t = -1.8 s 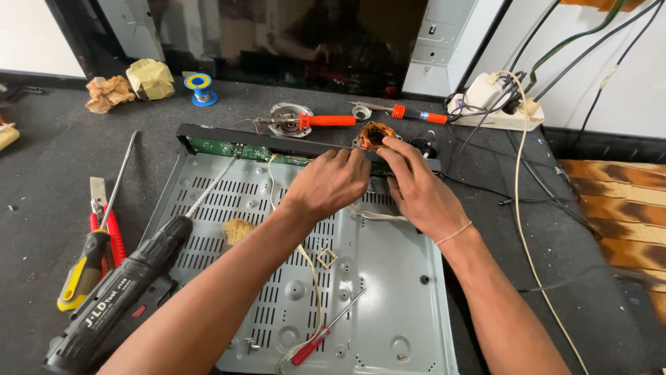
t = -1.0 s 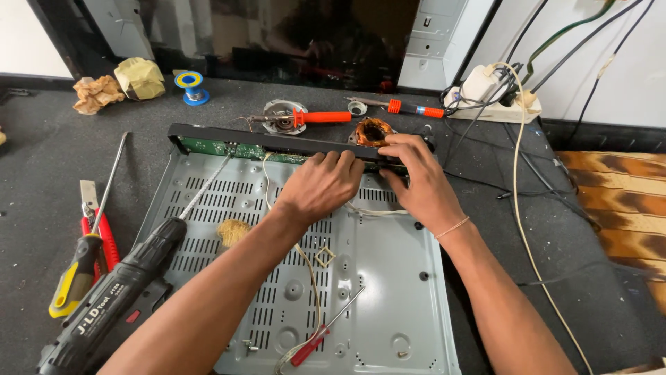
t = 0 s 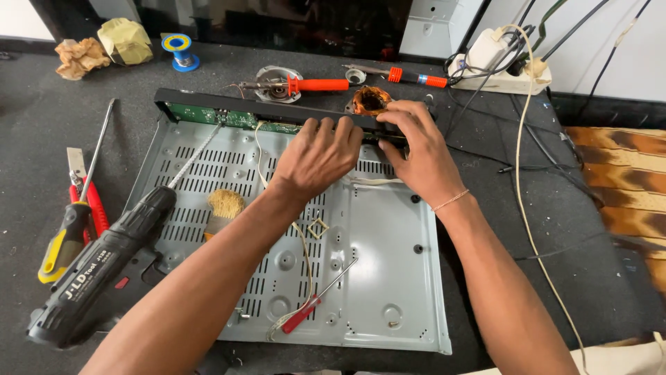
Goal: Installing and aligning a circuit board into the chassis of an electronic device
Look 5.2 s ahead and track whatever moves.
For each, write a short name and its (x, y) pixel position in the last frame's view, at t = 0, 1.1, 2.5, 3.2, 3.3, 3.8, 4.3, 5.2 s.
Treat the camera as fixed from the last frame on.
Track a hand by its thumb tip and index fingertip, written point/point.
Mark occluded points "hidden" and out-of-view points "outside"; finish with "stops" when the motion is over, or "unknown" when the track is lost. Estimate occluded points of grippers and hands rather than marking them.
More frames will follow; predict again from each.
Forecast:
small green circuit board: (371, 139) (375, 137) (382, 136) (388, 136) (387, 137) (383, 135) stops
left hand: (336, 138)/(338, 148) (338, 139)/(342, 147) (351, 151)/(361, 141) (350, 152)/(355, 140) (350, 151)/(355, 140) (345, 150)/(357, 150) (347, 155)/(353, 158) (341, 139)/(347, 140)
right hand: (382, 140)/(377, 119) (391, 135)/(380, 113) (388, 136)/(394, 111) (414, 144)/(416, 119) (413, 143)/(414, 120) (412, 139)/(413, 117) (411, 138)/(409, 119) (411, 135)/(407, 117)

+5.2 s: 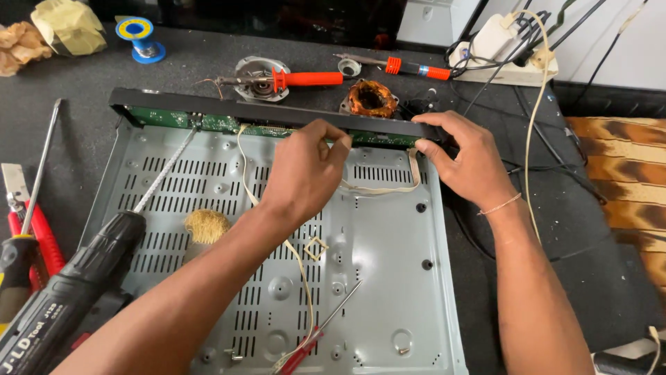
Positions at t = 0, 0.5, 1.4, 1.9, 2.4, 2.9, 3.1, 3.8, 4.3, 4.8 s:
left hand: (340, 146)/(346, 146) (344, 147)/(340, 110) (351, 137)/(342, 115) (351, 139)/(334, 123) (353, 137)/(336, 118) (350, 140)/(334, 121) (347, 140)/(334, 123) (348, 143)/(333, 119) (358, 174)/(368, 168) (397, 180)/(402, 184)

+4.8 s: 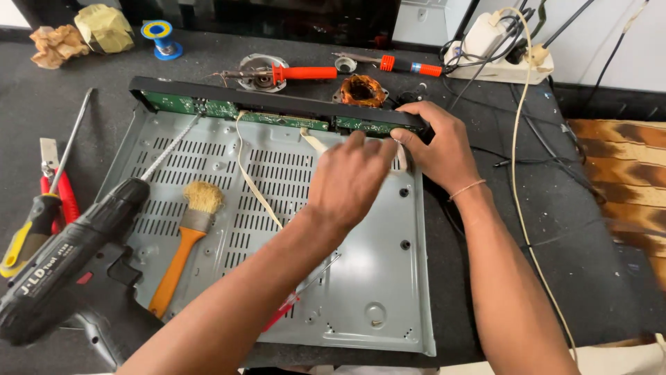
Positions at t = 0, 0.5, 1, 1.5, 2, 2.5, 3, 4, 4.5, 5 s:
left hand: (378, 161)/(382, 164) (391, 148)/(395, 136) (380, 145)/(374, 139) (383, 144)/(381, 144) (365, 152)/(366, 149) (374, 160)/(365, 162) (374, 139)/(376, 141) (377, 143)/(373, 142) (372, 136)/(364, 129) (370, 134)/(354, 129)

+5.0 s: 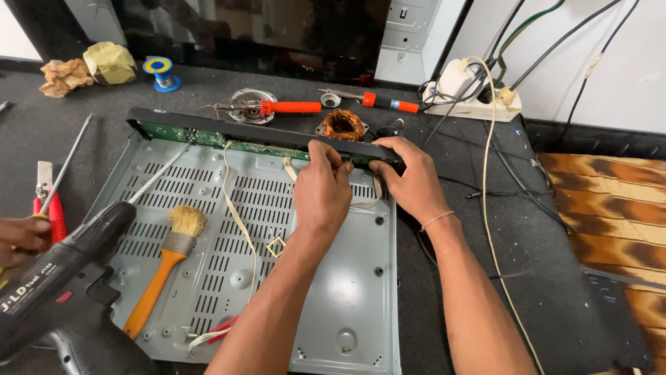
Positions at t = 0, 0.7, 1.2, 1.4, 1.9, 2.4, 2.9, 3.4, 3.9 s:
right hand: (371, 162)/(371, 144) (373, 164)/(370, 141) (371, 162)/(368, 140) (371, 161)/(370, 141) (361, 169)/(364, 141) (358, 161)/(357, 140) (354, 158)/(351, 137) stops

